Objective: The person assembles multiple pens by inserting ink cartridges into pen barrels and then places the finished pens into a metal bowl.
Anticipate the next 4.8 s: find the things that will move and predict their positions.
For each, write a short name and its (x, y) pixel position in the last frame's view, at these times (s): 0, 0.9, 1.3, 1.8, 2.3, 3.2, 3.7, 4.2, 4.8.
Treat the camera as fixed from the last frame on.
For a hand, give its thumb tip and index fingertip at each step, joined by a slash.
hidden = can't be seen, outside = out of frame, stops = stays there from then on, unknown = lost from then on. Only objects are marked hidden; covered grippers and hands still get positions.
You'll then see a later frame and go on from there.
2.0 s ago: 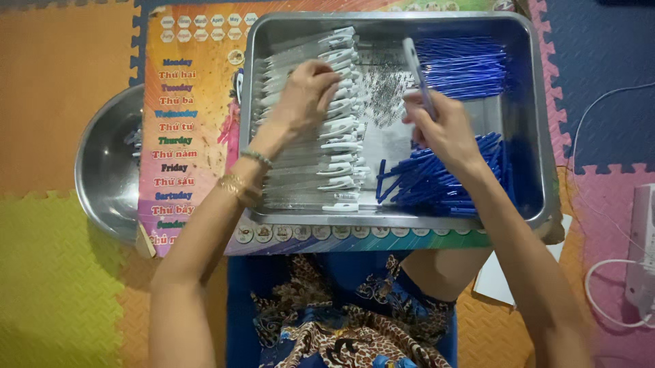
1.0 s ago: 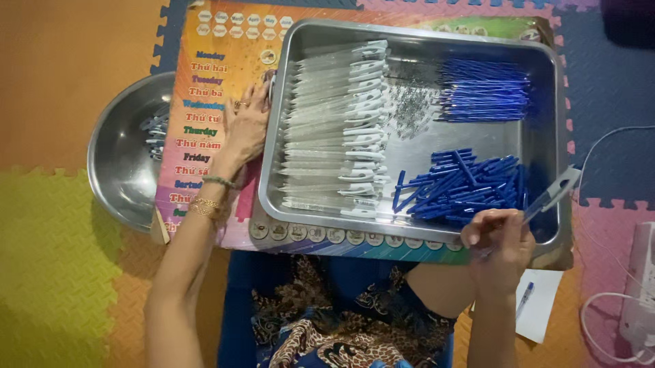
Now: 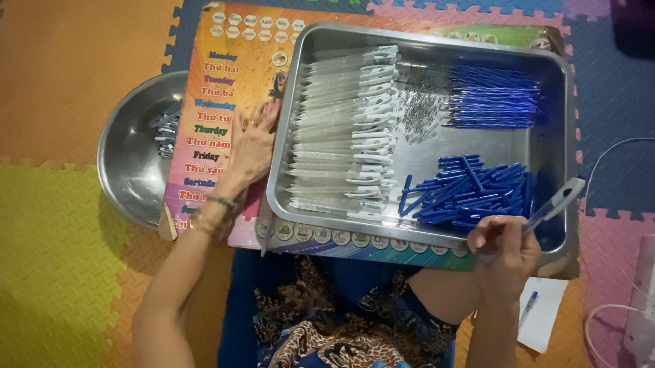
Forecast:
clear pen with white clip and blue button: (534, 221) (529, 224) (529, 226) (528, 226) (528, 226) (529, 227) (448, 216) (470, 217) (476, 256)
clear pen with white clip: hidden (259, 219) (255, 213) (253, 209) (257, 204) (257, 214) (342, 244) (384, 256) (377, 256)
blue plastic pen plunger: hidden hidden hidden hidden hidden (264, 173) (357, 193) (409, 209) (388, 208)
left hand: (270, 139)/(291, 119) (257, 185)/(256, 157) (262, 191)/(246, 166) (256, 217)/(237, 213) (257, 215)/(246, 205) (262, 241)/(251, 228) (339, 283)/(344, 251) (382, 266)/(392, 238) (385, 260)/(396, 241)
right hand: (510, 219)/(493, 225) (508, 219)/(487, 227) (507, 222)/(489, 228) (505, 222)/(490, 230) (506, 221)/(488, 228) (506, 221)/(490, 230) (430, 221)/(398, 218) (464, 220)/(415, 221) (407, 246)/(419, 245)

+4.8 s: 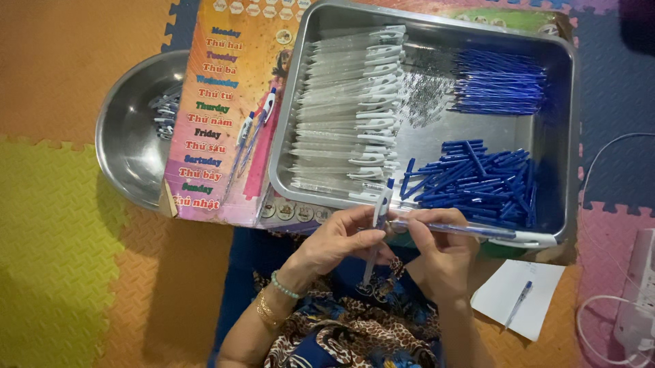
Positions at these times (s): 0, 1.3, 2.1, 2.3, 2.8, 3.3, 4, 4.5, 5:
clear pen with white clip and blue button: (476, 232) (477, 257) (470, 280) (523, 240) (479, 187) (532, 149) (501, 169) (475, 171) (539, 163)
clear pen with white clip: (378, 231) (386, 237) (386, 235) (381, 226) (386, 235) (371, 237) (382, 189) (395, 179) (373, 187)
blue plastic pen plunger: (390, 184) (407, 180) (418, 185) (424, 188) (439, 208) (465, 189) hidden hidden hidden
left hand: (385, 235)/(397, 217) (394, 238)/(404, 210) (394, 232)/(403, 205) (391, 226)/(403, 201) (402, 234)/(422, 208) (392, 236)/(412, 210) (397, 199)/(403, 184) (417, 177)/(409, 186) (399, 195)/(418, 181)
right hand: (408, 221)/(419, 221) (402, 222)/(419, 228) (408, 231)/(417, 238) (475, 201)/(447, 207) (444, 192)/(439, 202) (496, 163)/(486, 182) (467, 176)/(448, 185) (446, 179)/(435, 181) (494, 175)/(496, 190)

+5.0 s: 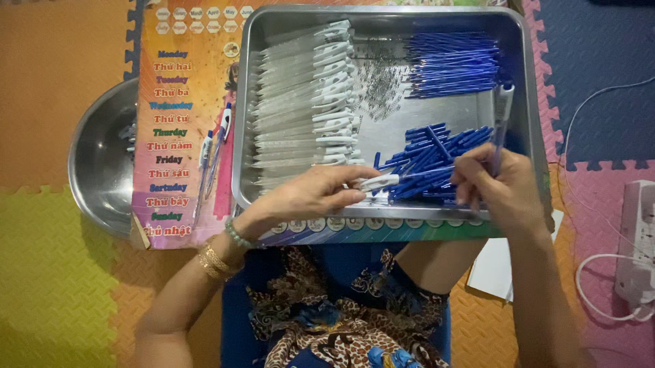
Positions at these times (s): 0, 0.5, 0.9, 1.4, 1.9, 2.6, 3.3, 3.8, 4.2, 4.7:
clear pen with white clip and blue button: (498, 141) (500, 136) (496, 125) (499, 57) (505, 49) (489, 137) (531, 161) (495, 226) (501, 233) (450, 235)
clear pen with white clip: (338, 191) (341, 172) (383, 145) (363, 82) (313, 88) (297, 29) hidden hidden hidden hidden
clear pen with white clip: (202, 176) (202, 176) (202, 176) (202, 176) (202, 176) (202, 176) (198, 178) (195, 179) (186, 174) (293, 217)
blue plastic pen plunger: (210, 134) (210, 134) (210, 134) (210, 134) (210, 134) (210, 134) (211, 136) (212, 137) (191, 129) (311, 159)
thin blue ink refill: (435, 172) (435, 166) (449, 153) (456, 75) hidden hidden hidden hidden hidden hidden
left hand: (363, 196)/(383, 178) (373, 183)/(371, 162) (402, 144)/(393, 151) (373, 77)/(375, 95) (343, 97)/(340, 80) (320, 36)/(326, 24) (242, 72)/(233, 50) (221, 168)/(207, 157) (201, 166)/(198, 155) (301, 205)/(324, 194)
right hand: (458, 159)/(462, 174) (459, 153)/(461, 170) (463, 138)/(465, 154) (482, 69)/(478, 85) (486, 53)/(492, 62) (468, 137)/(468, 122) (519, 173)/(475, 170) (490, 233)/(449, 237) (497, 235)/(454, 239) (389, 230)/(397, 225)

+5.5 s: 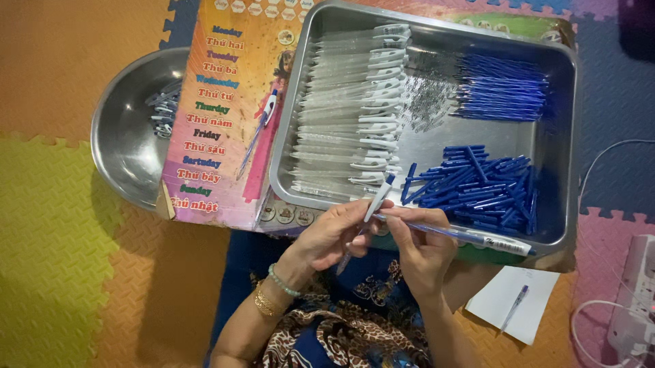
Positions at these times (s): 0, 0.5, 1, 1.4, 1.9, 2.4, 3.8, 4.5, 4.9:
clear pen with white clip and blue button: (455, 234) (463, 240) (448, 280) (458, 208) (476, 192) (540, 170) (463, 196) (588, 177) (588, 169)
clear pen with white clip: (365, 224) (373, 225) (376, 228) (380, 237) (384, 245) (377, 247) (390, 194) (375, 219) (371, 214)
blue plastic pen plunger: (390, 179) (397, 180) (405, 184) (415, 197) (428, 214) (477, 191) hidden hidden hidden
left hand: (368, 204)/(391, 204) (376, 207)/(395, 201) (377, 205)/(396, 200) (390, 223)/(407, 215) (395, 231)/(417, 217) (392, 236)/(415, 220) (405, 203)/(403, 204) (402, 221)/(426, 203) (399, 218)/(418, 195)
right hand: (383, 215)/(396, 215) (395, 216)/(410, 217) (387, 233)/(394, 240) (419, 207)/(405, 201) (433, 191)/(440, 199) (496, 171)/(489, 190) (430, 192)/(416, 196) (527, 171)/(512, 184) (532, 161)/(515, 177)

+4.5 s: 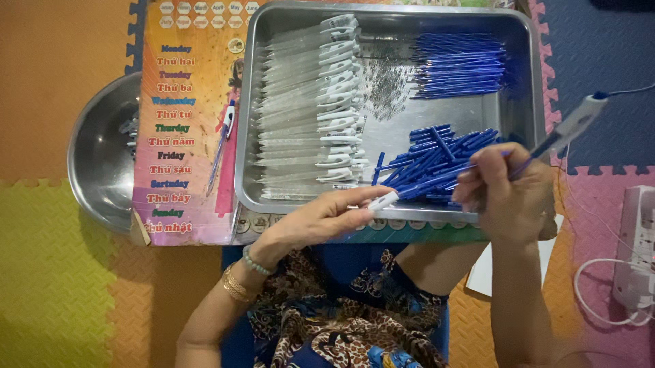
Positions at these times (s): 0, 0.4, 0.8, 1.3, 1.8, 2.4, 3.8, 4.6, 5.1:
clear pen with white clip and blue button: (548, 143) (547, 134) (542, 135) (571, 91) (532, 54) (536, 55) (514, 95) (514, 134) (538, 179)
clear pen with white clip: (343, 217) (341, 212) (340, 202) (349, 132) (371, 82) (313, 34) (314, 31) hidden hidden
blue plastic pen plunger: (231, 103) (231, 103) (231, 103) (231, 103) (231, 103) (231, 103) (231, 103) (233, 103) (200, 95)
thin blue ink refill: (445, 177) (445, 168) (444, 168) (461, 110) (473, 69) (460, 67) stops
left hand: (370, 214)/(395, 193) (369, 211)/(388, 185) (377, 204)/(381, 182) (387, 127)/(380, 133) (394, 77)/(383, 93) (340, 29)/(348, 16) (359, 42)/(358, 18) (239, 137)/(227, 129) (231, 160)/(235, 150)
right hand: (487, 146)/(477, 161) (492, 135)/(479, 154) (486, 138)/(478, 152) (523, 87)/(512, 98) (499, 60)/(490, 59) (512, 67)/(507, 62) (484, 95)/(478, 97) (480, 128)/(471, 128) (552, 177)/(492, 178)

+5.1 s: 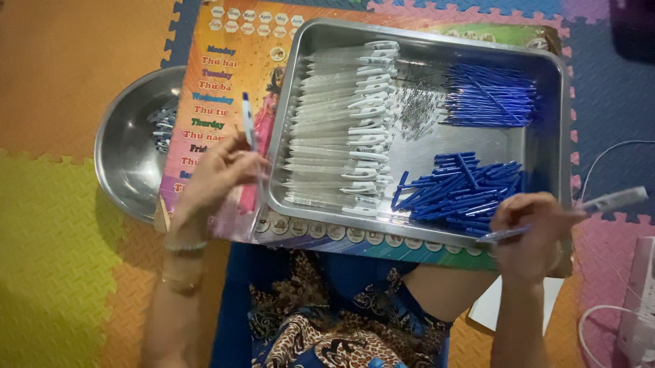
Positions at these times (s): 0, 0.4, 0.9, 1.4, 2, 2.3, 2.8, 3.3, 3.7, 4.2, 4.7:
clear pen with white clip and blue button: (563, 216) (477, 242) (461, 238) (463, 240) (452, 297) (477, 278) (457, 299) (505, 213) (484, 196) (524, 185) (496, 193)
clear pen with white clip: (254, 148) (360, 230) (376, 233) (379, 239) (383, 245) (381, 256) (384, 249) (380, 251) (375, 253) (366, 256) (370, 259)
blue plastic pen plunger: (246, 96) (372, 173) (390, 183) (397, 189) (404, 190) (413, 195) (408, 193) (430, 210) (436, 216) (464, 200) (453, 207)
left hand: (262, 160)/(266, 152) (364, 229)/(375, 208) (379, 239)/(390, 213) (384, 242)/(395, 215) (388, 247)/(398, 218) (390, 249)/(404, 221) (392, 249)/(401, 219) (390, 250)/(404, 221) (392, 248)/(410, 224) (386, 250)/(404, 227) (398, 249)/(417, 230)
right hand: (577, 216)/(515, 209) (423, 237)/(430, 236) (408, 224)/(414, 223) (407, 224)/(415, 227) (396, 248)/(407, 254) (412, 241)/(425, 248) (402, 250)/(410, 254) (456, 203)/(442, 189) (456, 196)/(432, 207) (501, 184)/(485, 185) (476, 195)/(461, 195)

